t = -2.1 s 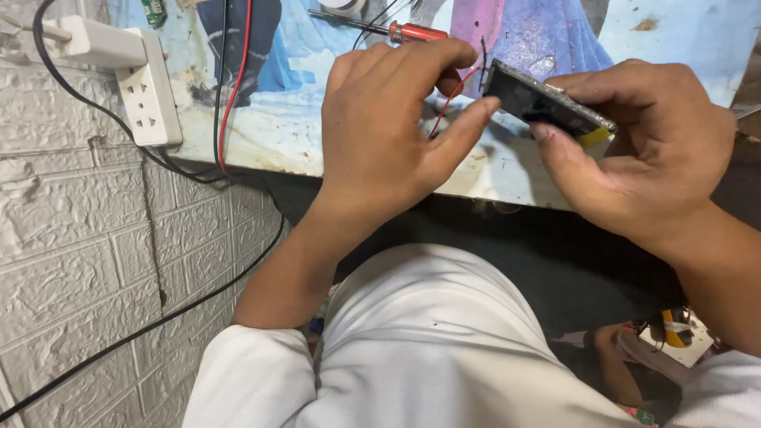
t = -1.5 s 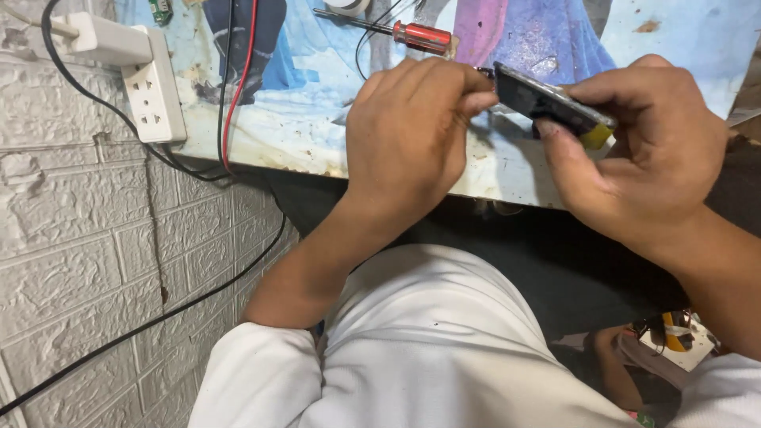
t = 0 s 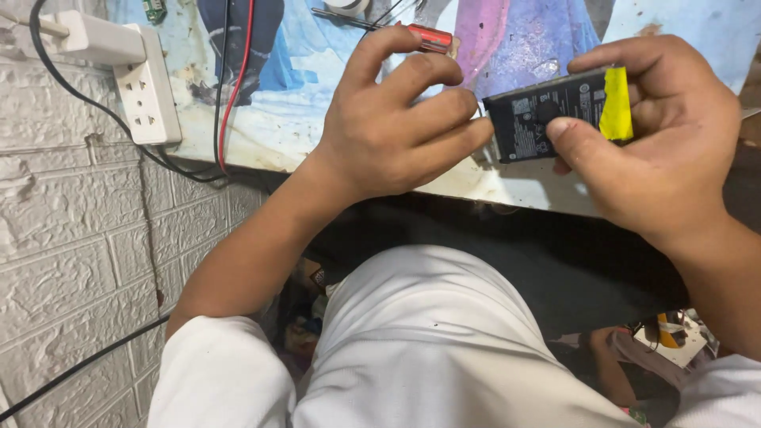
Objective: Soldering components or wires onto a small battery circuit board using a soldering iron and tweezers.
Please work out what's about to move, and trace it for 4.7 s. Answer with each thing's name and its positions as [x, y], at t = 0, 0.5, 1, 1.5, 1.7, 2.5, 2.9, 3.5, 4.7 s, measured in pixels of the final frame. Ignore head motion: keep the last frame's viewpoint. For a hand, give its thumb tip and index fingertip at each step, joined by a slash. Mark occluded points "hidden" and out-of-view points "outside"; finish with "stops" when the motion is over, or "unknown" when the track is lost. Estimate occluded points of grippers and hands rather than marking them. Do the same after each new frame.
black phone battery with yellow tab: [559, 113] [592, 101] [592, 104] [588, 101] [587, 98] [586, 100] [588, 93] [580, 95] [538, 103]
short thin red wire: hidden [494, 71] hidden hidden hidden [471, 49] [465, 53] [486, 91] hidden
left hand: [476, 97]/[469, 126] [488, 79]/[487, 47] [486, 60]/[482, 80] [492, 68]/[487, 71] [490, 61]/[484, 66] [498, 79]/[498, 87] [493, 145]/[479, 144] [481, 110]/[476, 97] unknown
right hand: [553, 114]/[581, 70] [582, 116]/[637, 58] [581, 111]/[645, 60] [578, 109]/[641, 58] [581, 112]/[645, 50] [575, 116]/[649, 79] [580, 111]/[655, 73] [583, 89]/[637, 103] [597, 107]/[575, 134]

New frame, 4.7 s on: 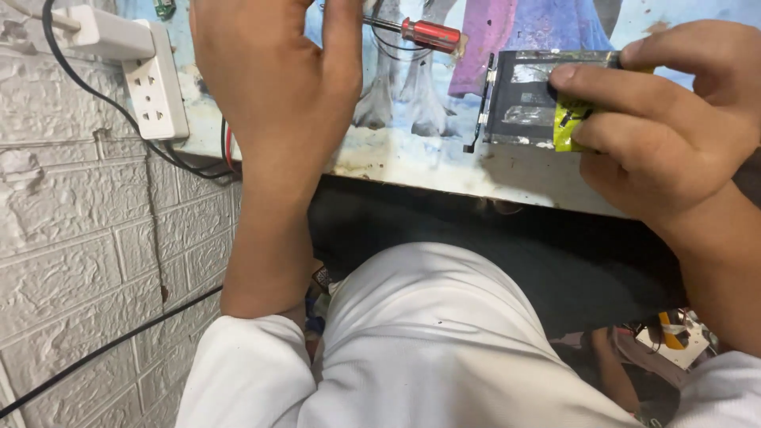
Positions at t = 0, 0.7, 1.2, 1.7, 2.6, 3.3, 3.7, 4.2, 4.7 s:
black phone battery with yellow tab: [552, 100] [541, 107] [536, 116] [506, 115] [476, 108] [474, 110] [494, 108] [510, 112] [509, 120]
right hand: [611, 103]/[588, 131] [582, 137]/[567, 152] [577, 162]/[550, 163] [531, 143]/[535, 161] [482, 145]/[488, 122] [475, 152]/[485, 119] [479, 155]/[499, 94] [478, 159]/[508, 82] [478, 154]/[508, 91]

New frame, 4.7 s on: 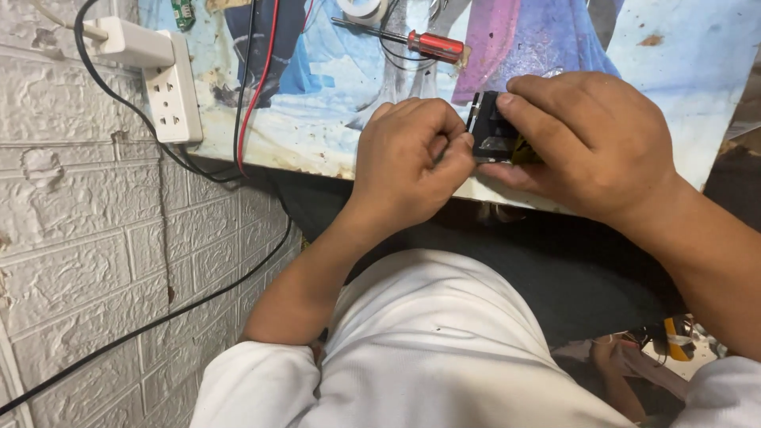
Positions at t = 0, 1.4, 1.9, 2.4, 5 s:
black phone battery with yellow tab: [511, 126] [486, 126] stops
left hand: [464, 143]/[451, 151] [449, 135]/[431, 133] outside outside unknown
right hand: [481, 158]/[509, 99] [509, 136]/[540, 122] [520, 138]/[546, 115] [561, 103]/[577, 90] [507, 197]/[528, 183]

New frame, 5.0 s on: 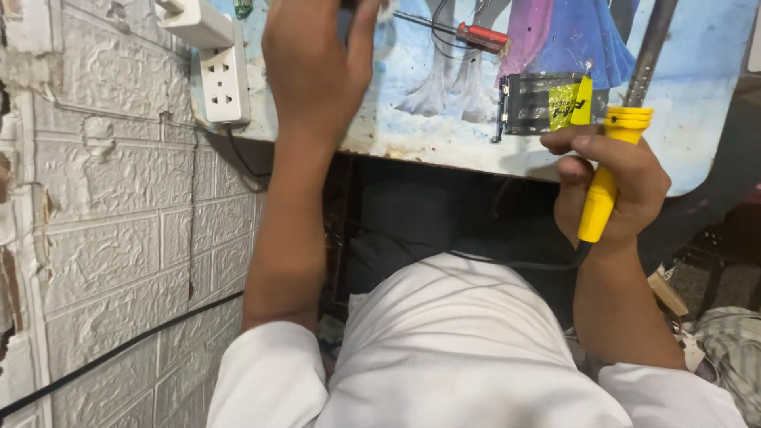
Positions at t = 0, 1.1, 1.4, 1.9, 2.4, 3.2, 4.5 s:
yellow-handled soldering iron: [625, 128] [569, 116] [625, 78] [652, 72] [602, 91] [638, 186] hidden
white solder wire spool: hidden [427, 124] [409, 131] [387, 123] [365, 52] stops
right hand: [561, 163]/[579, 148] [492, 138]/[537, 142] [545, 104]/[590, 102] [563, 102]/[604, 93] [517, 123]/[562, 114] [648, 222]/[654, 193] [651, 150]/[647, 147]

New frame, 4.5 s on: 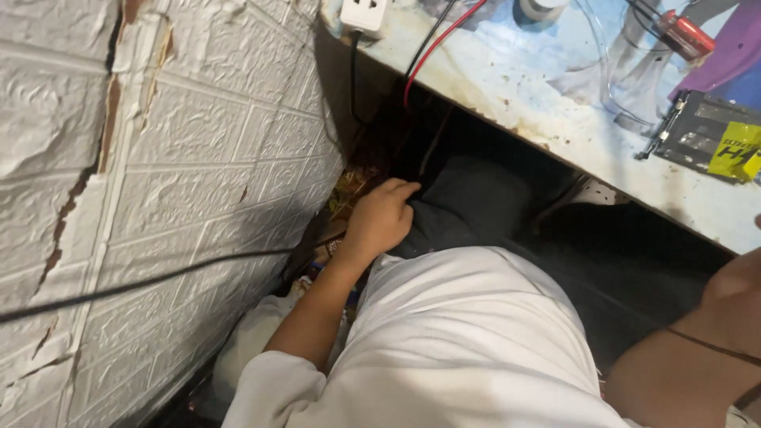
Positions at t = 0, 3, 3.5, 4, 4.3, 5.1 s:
yellow-handled soldering iron: hidden hidden hidden [718, 237] [581, 171] [573, 161]
black power plug with cord: hidden [397, 110] [369, 26] [335, 5] outside outside
left hand: [404, 203]/[419, 186] [379, 144]/[367, 101] [342, 14]/[342, 15] [344, 7]/[335, 10] outside outside

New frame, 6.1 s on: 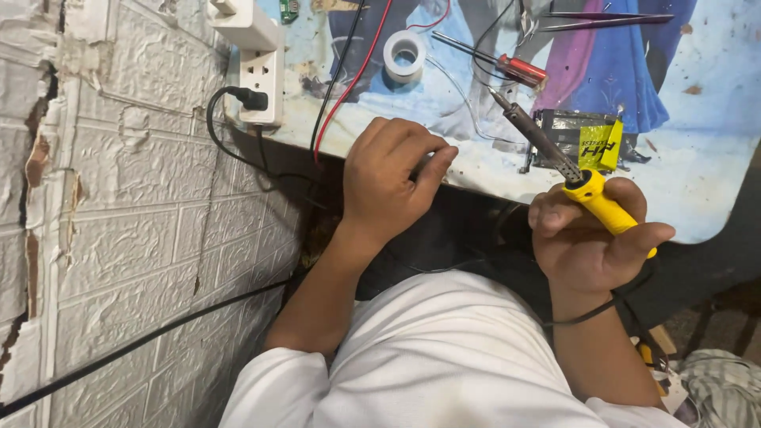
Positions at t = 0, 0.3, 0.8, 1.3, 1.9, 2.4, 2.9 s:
yellow-handled soldering iron: [587, 190] [603, 194] [715, 182] [725, 181] [632, 154] [501, 98] [488, 88]
metal tweezers: [609, 20] [609, 20] [609, 20] [609, 20] [609, 20] [609, 20] [593, 34]
left hand: [450, 146]/[441, 151] [451, 144]/[441, 149] [501, 158]/[495, 151] [528, 114]/[524, 110] [549, 170]/[533, 152] [512, 132]/[494, 134] [484, 114]/[509, 100]
right hand: [662, 236]/[608, 187] [687, 251]/[630, 191] [750, 238]/[729, 184] outside/[747, 176] [597, 191]/[650, 175] [528, 169]/[539, 103] [607, 42]/[610, 21]

